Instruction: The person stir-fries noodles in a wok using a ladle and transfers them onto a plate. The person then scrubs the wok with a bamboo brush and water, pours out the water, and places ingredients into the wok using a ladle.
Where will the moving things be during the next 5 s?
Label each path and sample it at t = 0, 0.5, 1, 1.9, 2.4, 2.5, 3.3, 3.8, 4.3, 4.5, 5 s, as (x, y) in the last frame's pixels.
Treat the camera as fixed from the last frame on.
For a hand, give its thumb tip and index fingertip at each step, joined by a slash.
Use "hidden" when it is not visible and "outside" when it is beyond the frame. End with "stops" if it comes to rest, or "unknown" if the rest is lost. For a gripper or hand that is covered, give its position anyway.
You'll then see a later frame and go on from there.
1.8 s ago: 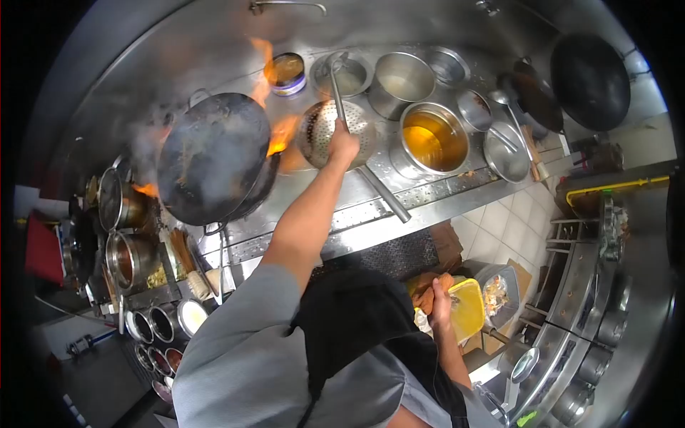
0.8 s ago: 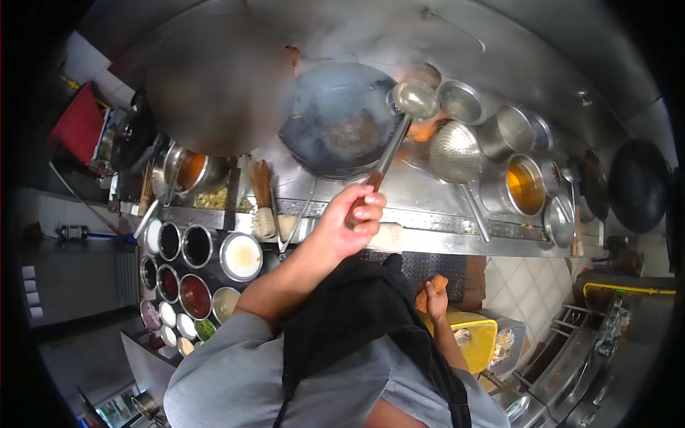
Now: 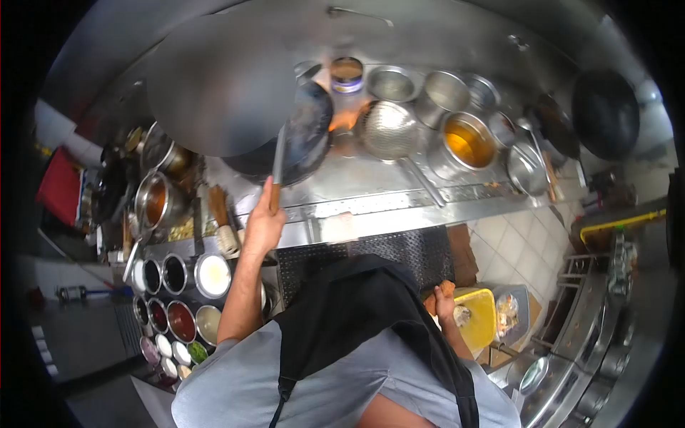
steel ladle with wooden handle: (280, 150) (458, 149) (455, 156) stops
bamboo wok brush: (222, 219) (222, 219) (221, 215) (289, 119) (296, 132) (286, 132) (270, 148) (251, 153) (256, 156) (250, 135) (265, 144)
orange cloth: (439, 296) (447, 279) (343, 217) (284, 188) (282, 187) (282, 189) stops
left hand: (282, 211)/(269, 179) (434, 187)/(439, 168) (230, 231)/(215, 221) (275, 137)/(280, 122) (278, 151)/(283, 136) (270, 151)/(273, 139) (249, 164)/(253, 157) (232, 172)/(236, 163) (234, 176)/(241, 165) (233, 145)/(233, 144) (246, 155)/(248, 149)
right hand: (437, 287)/(439, 288) (448, 273)/(446, 269) (340, 195)/(335, 200) (277, 175)/(277, 175) stops

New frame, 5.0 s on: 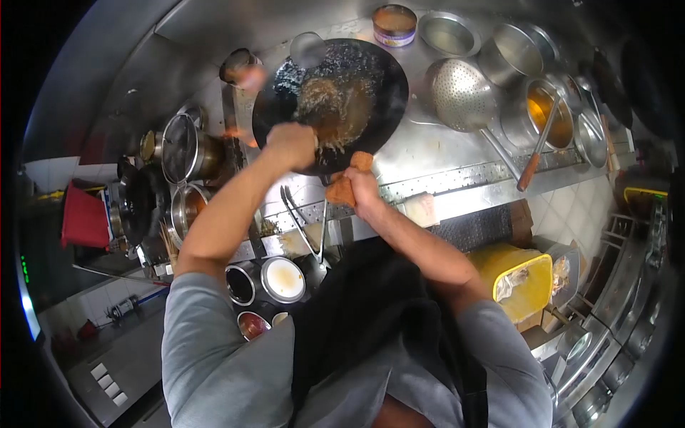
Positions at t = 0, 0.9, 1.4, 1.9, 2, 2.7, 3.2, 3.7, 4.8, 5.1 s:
black two-handled wok: (331, 107) (356, 135) (358, 142) (325, 110) (326, 107) (325, 103) (327, 101) (329, 100) (324, 103) (323, 104)
steel ladle with wooden handle: (542, 141) (542, 141) (542, 141) (542, 141) (542, 141) (550, 127) (485, 54) (506, 42) (492, 93) (460, 131)
bamboo wok brush: (324, 133) (288, 120) (307, 131) (272, 205) (276, 206) (281, 212) stops
orange cloth: (348, 182) (379, 211) (395, 240) (348, 177) (358, 176) (411, 208) stops
left hand: (307, 156)/(306, 145) (279, 158)/(269, 119) (292, 211)/(281, 148) (288, 225)/(270, 220) (298, 232)/(280, 224) (358, 191)/(350, 173) (360, 189)/(349, 173) (356, 189)/(353, 175) (355, 177)/(351, 170) (357, 181)/(353, 171)
right hand: (345, 173)/(343, 172) (398, 205)/(384, 208) (407, 232)/(393, 240) (341, 173)/(336, 176) (347, 170)/(349, 174) (537, 140)/(536, 147) (492, 106)/(487, 100) (522, 104)/(515, 93) (542, 130)/(518, 126) (513, 176)/(490, 166)

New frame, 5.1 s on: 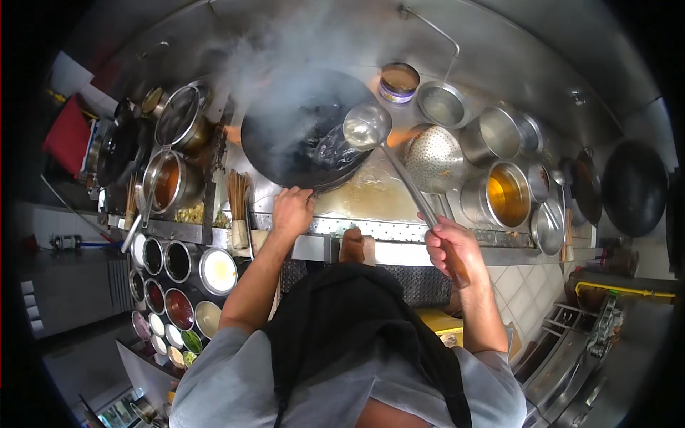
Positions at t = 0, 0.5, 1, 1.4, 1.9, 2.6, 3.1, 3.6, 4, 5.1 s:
steel ladle with wooden handle: (405, 180) (485, 123) (473, 137) (456, 127) (450, 152) (452, 183) (504, 222) (491, 206) stops
bamboo wok brush: (239, 210) (239, 210) (239, 210) (239, 210) (239, 210) (235, 199) (215, 170) (296, 122) (300, 131) (315, 128)
left hand: (310, 201)/(309, 192) (300, 218)/(302, 207) (287, 230)/(288, 217) (272, 258)/(273, 246) (288, 211)/(287, 196) (244, 222)/(230, 204) (226, 203)/(210, 187) (276, 140)/(279, 135) (278, 148)/(280, 145) (301, 156)/(305, 140)
right hand: (439, 227)/(423, 216) (484, 169)/(480, 156) (473, 180)/(473, 168) (465, 136)/(463, 137) (476, 176)/(455, 170) (429, 241)/(448, 220) (489, 241)/(504, 234) (286, 198)/(288, 193) (291, 195)/(292, 193) (294, 196)/(296, 196)

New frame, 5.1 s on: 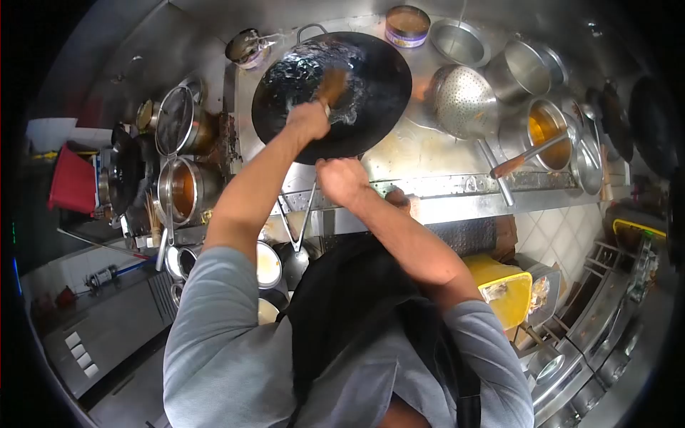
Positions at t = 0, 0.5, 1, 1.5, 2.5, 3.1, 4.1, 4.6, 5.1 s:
black two-handled wok: (332, 97) (326, 98) (333, 126) (346, 104) (326, 94) (322, 97) (320, 95) (319, 97) (321, 91)
bamboo wok brush: (330, 91) (367, 82) (237, 96) (169, 123) (273, 49) (309, 69) (207, 98) (263, 196) (265, 200)
left hand: (322, 124)/(322, 106) (354, 120)/(354, 89) (230, 146)/(212, 113) (190, 188)/(158, 167) (282, 80)/(261, 69) (311, 104)/(303, 89) (211, 129)/(190, 117) (275, 233)/(276, 227) (335, 427)/(333, 424)
right hand: (326, 171)/(328, 171) (326, 172)/(329, 172) (344, 213)/(353, 212) (351, 193)/(364, 196) (317, 176)/(322, 174) (312, 174)/(319, 173) (309, 173)/(315, 169) (318, 184)/(315, 169) (334, 304)/(324, 302)

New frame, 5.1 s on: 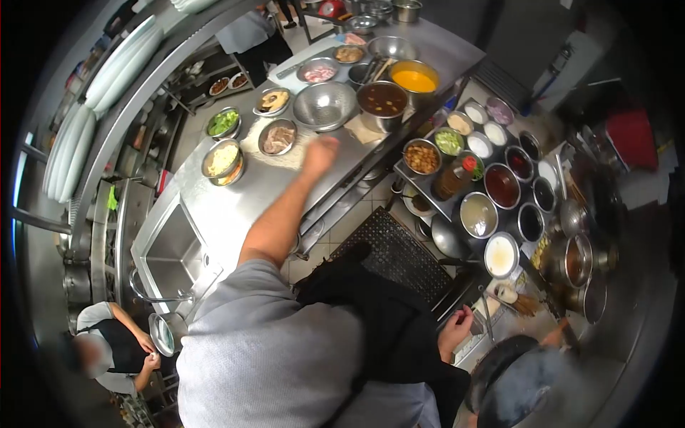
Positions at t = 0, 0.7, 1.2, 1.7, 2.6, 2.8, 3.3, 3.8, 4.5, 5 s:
steel ladle with wooden handle: outside outside outside outside outside outside outside (519, 357) (517, 243) (349, 94)
small steel bowl of yellow slices and mushrooms: (272, 102) (272, 96) (339, 81) (419, 427) outside outside outside (455, 409) (489, 332) (450, 211)
left hand: (331, 143)/(334, 142) (260, 109)/(262, 113) (313, 99)/(312, 100) (437, 394)/(436, 386) outside outside outside (505, 345)/(521, 347) (444, 277)/(465, 256) (312, 147)/(316, 122)
right hand: (458, 313)/(465, 307) (427, 263)/(432, 254) (420, 229)/(421, 228) (398, 419)/(401, 419) outside outside (371, 423)/(371, 421) (427, 410)/(426, 408) (481, 351)/(481, 348) (459, 243)/(457, 243)

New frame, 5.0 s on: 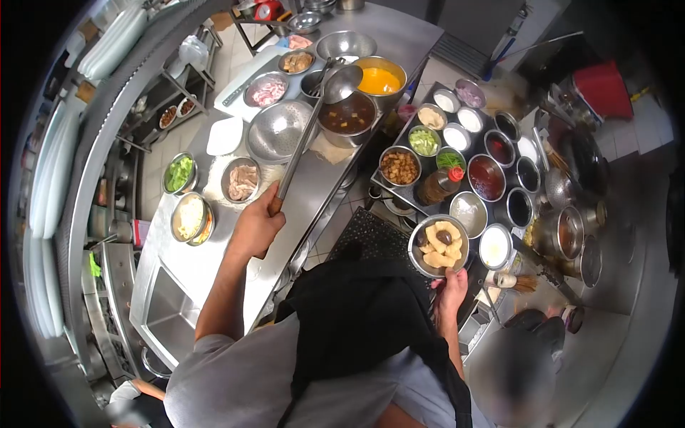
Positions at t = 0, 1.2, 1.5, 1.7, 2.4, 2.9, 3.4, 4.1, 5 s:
steel ladle with wooden handle: (304, 139) (332, 140) (340, 153) (352, 152) (340, 151) (334, 143) (305, 128) (287, 112) (292, 120)
small steel bowl of yellow slices and mushrooms: (439, 245) (433, 224) (436, 228) (435, 227) (434, 223) (422, 216) (387, 178) (376, 163) (376, 159)
left hand: (279, 217)/(275, 182) (303, 220)/(297, 185) (313, 230)/(302, 197) (317, 238)/(302, 202) (315, 215)/(305, 188) (296, 210)/(300, 200) (288, 212)/(286, 188) (267, 204)/(275, 183) (278, 213)/(276, 186)
right hand: (451, 266)/(449, 266) (449, 242)/(447, 243) (453, 245)/(451, 246) (452, 244)/(449, 243) (452, 239)/(449, 241) (440, 233)/(439, 234) (408, 193)/(408, 198) (393, 179)/(393, 184) (392, 176)/(392, 181)

